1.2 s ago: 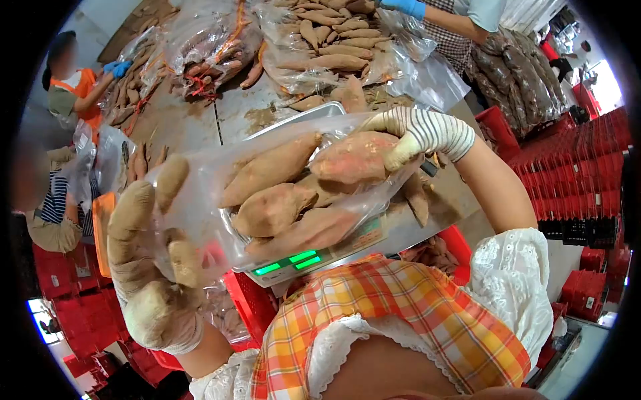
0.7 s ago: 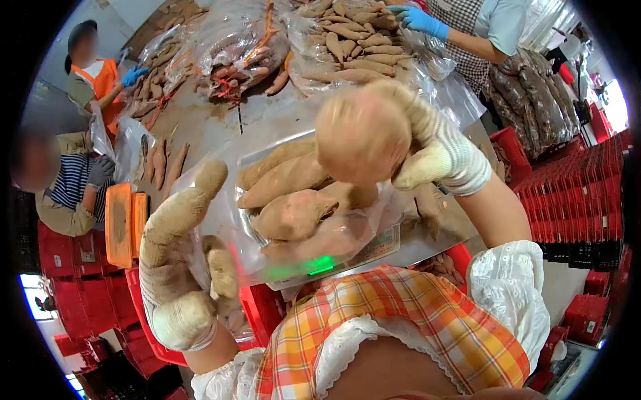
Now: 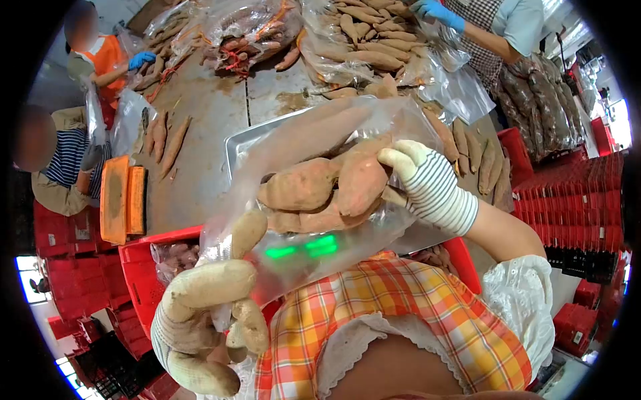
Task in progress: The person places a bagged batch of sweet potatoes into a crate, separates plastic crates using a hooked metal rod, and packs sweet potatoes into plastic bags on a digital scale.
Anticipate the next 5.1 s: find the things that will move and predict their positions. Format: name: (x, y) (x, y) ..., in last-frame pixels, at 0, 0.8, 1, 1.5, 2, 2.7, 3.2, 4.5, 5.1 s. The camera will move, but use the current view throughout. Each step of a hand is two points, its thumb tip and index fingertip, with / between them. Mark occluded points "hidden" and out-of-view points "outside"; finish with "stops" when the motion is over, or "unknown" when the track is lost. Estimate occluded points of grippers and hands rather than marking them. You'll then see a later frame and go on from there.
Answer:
clear plastic bag of sweet potatoes: (311, 190) (321, 178) (318, 183) (318, 183) (328, 183) (343, 177) (340, 170) (342, 133) (349, 143)
plump pinkish sweet potato: (361, 182) (351, 133) (352, 125) (352, 125) (351, 128) (345, 115) (429, 134) (413, 151) (413, 151)
long tapered sweet potato: (385, 50) (385, 50) (385, 50) (385, 50) (385, 50) (385, 50) (385, 50) (390, 56) (424, 87)
left hand: outside/(223, 259) (258, 356)/(224, 182) (244, 313)/(199, 177) (204, 298)/(143, 237) (291, 271)/(240, 219) (292, 258)/(265, 198) (323, 200)/(265, 143) (335, 129)/(315, 103) (405, 84)/(381, 72)
right hand: (389, 186)/(387, 152) (403, 168)/(387, 136) (412, 153)/(399, 124) (426, 164)/(415, 132) (383, 249)/(367, 235) (403, 145)/(411, 116) (469, 148)/(462, 147) (411, 58)/(414, 65) (481, 97)/(455, 95)

